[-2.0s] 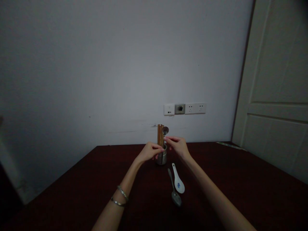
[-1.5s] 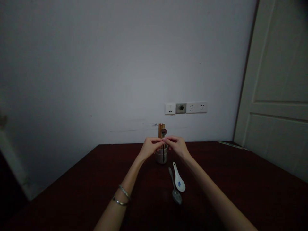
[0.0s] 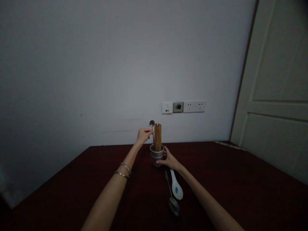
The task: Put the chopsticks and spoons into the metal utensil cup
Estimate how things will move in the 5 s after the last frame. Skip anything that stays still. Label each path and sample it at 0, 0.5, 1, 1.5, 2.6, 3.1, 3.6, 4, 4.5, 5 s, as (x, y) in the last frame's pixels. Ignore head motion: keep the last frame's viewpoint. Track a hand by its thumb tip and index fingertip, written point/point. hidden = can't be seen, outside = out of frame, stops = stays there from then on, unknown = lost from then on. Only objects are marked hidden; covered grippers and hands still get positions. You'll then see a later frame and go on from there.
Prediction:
small round-bowled metal spoon: (153, 133) (154, 139) (154, 142) stops
left hand: (154, 131)/(154, 132) (154, 139)/(154, 140) (154, 143)/(153, 144) (155, 143)/(153, 144) (154, 143)/(153, 144) (153, 145)/(154, 147) (146, 139)/(148, 143) (161, 169)/(164, 168) (167, 194)/(171, 191) (168, 195)/(172, 193)

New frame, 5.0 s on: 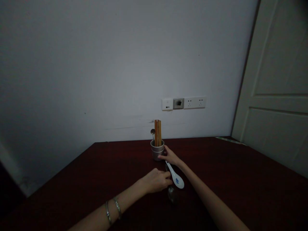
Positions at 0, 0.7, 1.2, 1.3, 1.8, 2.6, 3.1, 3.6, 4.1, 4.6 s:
large oval metal spoon: (170, 184) (159, 145) (154, 133) (154, 133) (155, 128) (156, 139) stops
left hand: (168, 185)/(171, 184) (160, 148)/(160, 148) (156, 133)/(154, 134) (156, 133)/(155, 134) (156, 127)/(155, 127) (157, 140)/(157, 141) (156, 144)/(156, 144) (156, 143)/(154, 141) (155, 142)/(154, 140) (155, 143)/(155, 143)

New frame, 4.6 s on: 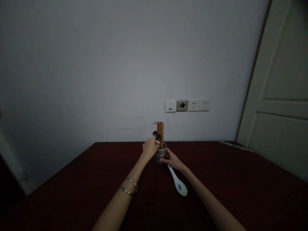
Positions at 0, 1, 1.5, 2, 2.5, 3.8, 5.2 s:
white ceramic soup spoon: (178, 183) (178, 183) (178, 182) (178, 182) (177, 183) (155, 135) (160, 134)
left hand: (157, 145)/(157, 145) (169, 170)/(172, 169) (171, 176)/(179, 175) (173, 175)/(174, 176) (171, 178)/(170, 179) (158, 139)/(156, 142) (161, 135)/(158, 141)

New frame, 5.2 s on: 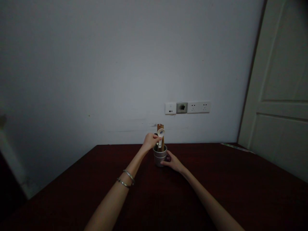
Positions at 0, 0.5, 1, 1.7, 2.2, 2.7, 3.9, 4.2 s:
white ceramic soup spoon: (160, 137) (160, 139) (161, 142) (162, 145) (163, 147) stops
left hand: (162, 138)/(159, 144) (161, 140)/(159, 146) (162, 146)/(161, 146) (161, 151)/(160, 151) (161, 150)/(159, 147) (161, 150)/(159, 147) (162, 146)/(161, 147) (162, 147)/(160, 150)

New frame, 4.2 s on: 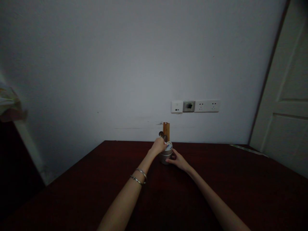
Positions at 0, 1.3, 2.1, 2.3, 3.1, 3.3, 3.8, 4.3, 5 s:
left hand: (167, 145)/(165, 148) (166, 147)/(165, 146) (163, 139)/(163, 144) (155, 139)/(157, 144) (158, 146)/(161, 151) (157, 146)/(162, 151) (157, 147)/(161, 151) (153, 145)/(157, 148) (144, 156)/(141, 153)
right hand: (167, 160)/(167, 148) (167, 161)/(167, 148) (167, 161)/(167, 148) (167, 161)/(167, 148) (167, 161)/(167, 147) (167, 161)/(168, 147) (167, 161)/(168, 148) (172, 160)/(174, 147) (198, 159)/(198, 156)

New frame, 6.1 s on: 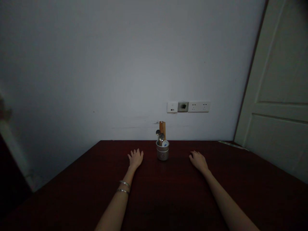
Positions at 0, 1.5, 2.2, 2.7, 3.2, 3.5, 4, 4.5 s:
small round-bowled metal spoon: (158, 135) (158, 135) (155, 132) (123, 134) (104, 143) stops
large oval metal spoon: (161, 140) (162, 140) (158, 137) (125, 140) (107, 149) (107, 152) stops
white ceramic soup spoon: (165, 144) (166, 144) (162, 141) (129, 144) (112, 153) (112, 156) stops
metal utensil cup: (163, 151) (163, 151) (159, 149) (127, 152) (111, 162) (111, 165) stops
bunch of wooden chopsticks: (163, 131) (163, 130) (159, 127) (128, 130) (110, 138) (109, 141) stops
left hand: (142, 152)/(139, 149) (166, 150)/(161, 143) (161, 147)/(158, 141) (128, 151)/(125, 144) (111, 160)/(107, 153) (111, 163)/(107, 156) stops

